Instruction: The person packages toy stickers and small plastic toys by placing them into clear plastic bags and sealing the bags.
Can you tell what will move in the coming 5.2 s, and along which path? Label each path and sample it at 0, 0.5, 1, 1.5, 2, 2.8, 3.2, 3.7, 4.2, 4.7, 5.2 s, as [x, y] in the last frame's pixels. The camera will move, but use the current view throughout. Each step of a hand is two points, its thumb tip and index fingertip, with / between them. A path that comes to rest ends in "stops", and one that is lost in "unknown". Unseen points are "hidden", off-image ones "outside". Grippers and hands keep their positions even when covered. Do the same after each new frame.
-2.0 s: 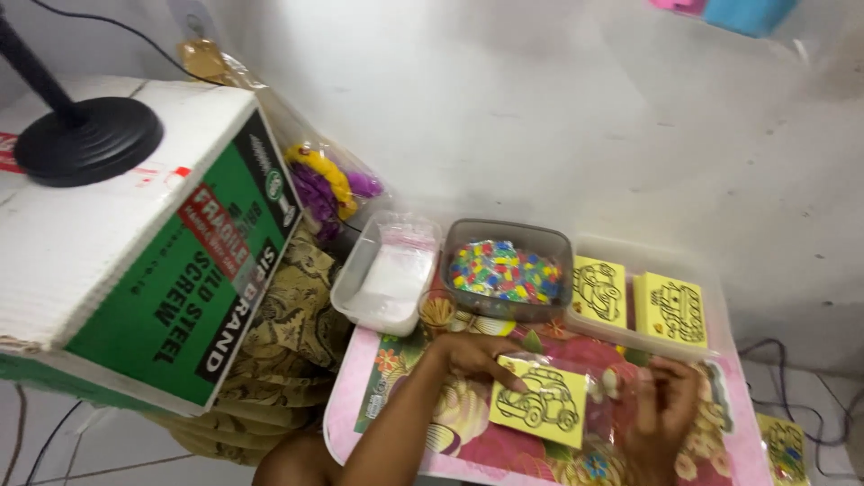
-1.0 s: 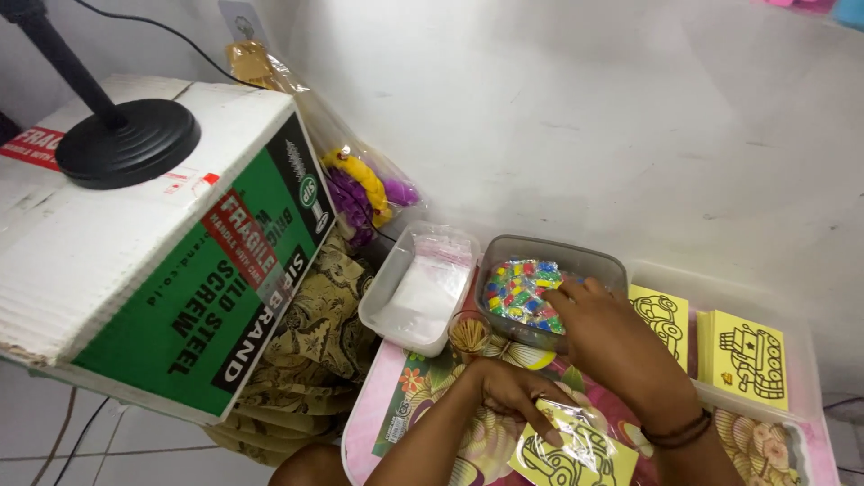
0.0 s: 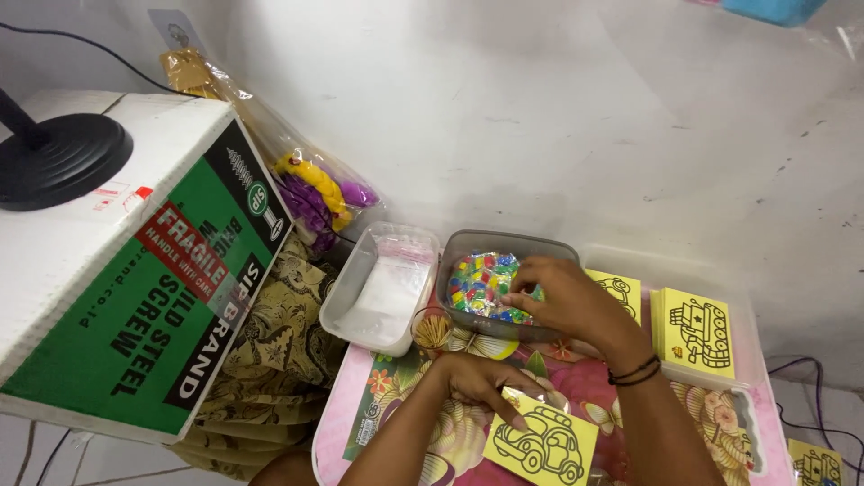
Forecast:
clear plastic bag with yellow car sticker card: [544, 439] [551, 417] [544, 344] [557, 333] [568, 319] [576, 313] [564, 329] [591, 329] [593, 331] [594, 330] [560, 307]
small packet of colorful toy pieces: [520, 294] [642, 291] [693, 327] [679, 328] [635, 299] [579, 300] [582, 312] [587, 309] [583, 305] [571, 303] [532, 278]
left hand: [514, 426]/[553, 413] [518, 409]/[539, 390] [510, 342]/[532, 320] [529, 331]/[544, 298] [537, 319]/[566, 283] [552, 314]/[566, 289] [555, 315]/[547, 312] [573, 317]/[568, 307] [573, 314]/[570, 305] [567, 319]/[561, 308] [528, 291]/[533, 283]
right hand: [506, 301]/[519, 298] [667, 303]/[653, 282] [723, 338]/[708, 314] [705, 335]/[704, 304] [654, 300]/[659, 268] [606, 293]/[607, 288] [616, 315]/[597, 300] [618, 317]/[607, 308] [615, 310]/[604, 309] [607, 308]/[630, 311] [604, 278]/[609, 279]

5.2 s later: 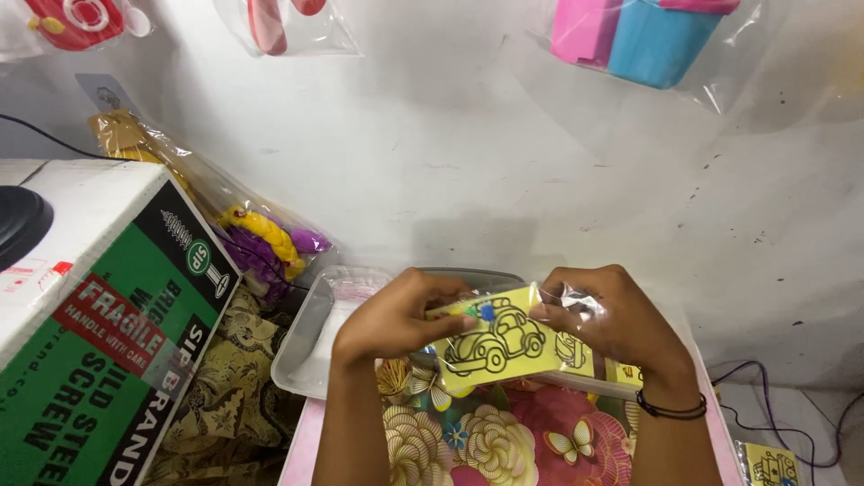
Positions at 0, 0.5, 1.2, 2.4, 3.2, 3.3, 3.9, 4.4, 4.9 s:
clear plastic bag with yellow car sticker card: [502, 339] [513, 359] [557, 343] [559, 343] [559, 343] [559, 343] [549, 375] [535, 362] [509, 342]
small packet of colorful toy pieces: [474, 313] [487, 330] [526, 321] [527, 320] [526, 321] [526, 321] [510, 366] [500, 345] [482, 321]
wooden toothpick: hidden hidden hidden hidden hidden hidden [469, 318] [513, 302] [557, 301]
left hand: [470, 327]/[475, 318] [484, 345]/[486, 331] [396, 347]/[394, 366] [396, 366]/[391, 373] [393, 356]/[388, 367] [389, 348]/[387, 358] [448, 332]/[422, 351] [489, 322]/[490, 289] [471, 339]/[462, 332]
right hand: [539, 307]/[545, 308] [522, 341]/[517, 340] [564, 338]/[558, 315] [566, 344]/[558, 310] [563, 341]/[556, 316] [562, 341]/[556, 316] [537, 364]/[531, 357] [539, 340]/[524, 340] [592, 325]/[570, 282]

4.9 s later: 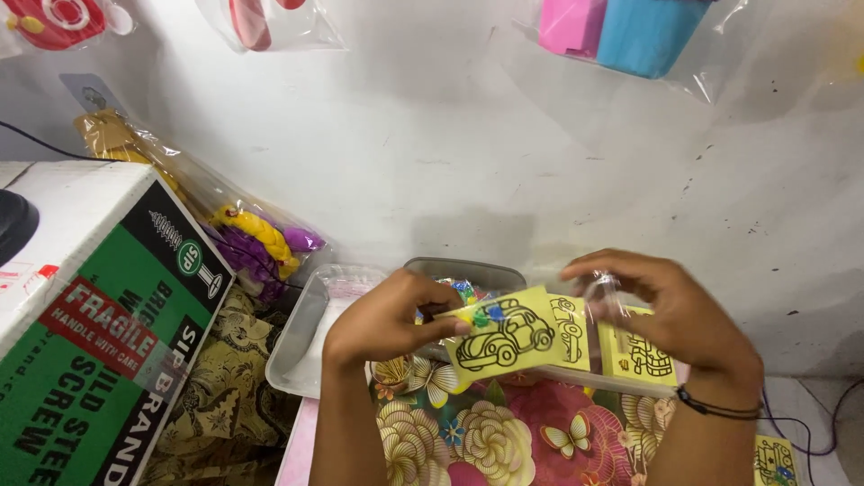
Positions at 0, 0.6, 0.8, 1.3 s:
wooden toothpick: [553, 294] [602, 292] [594, 320] [570, 327]
right hand: [589, 318]/[566, 275] [647, 306]/[631, 289] [630, 322]/[611, 307] [589, 335]/[590, 326]

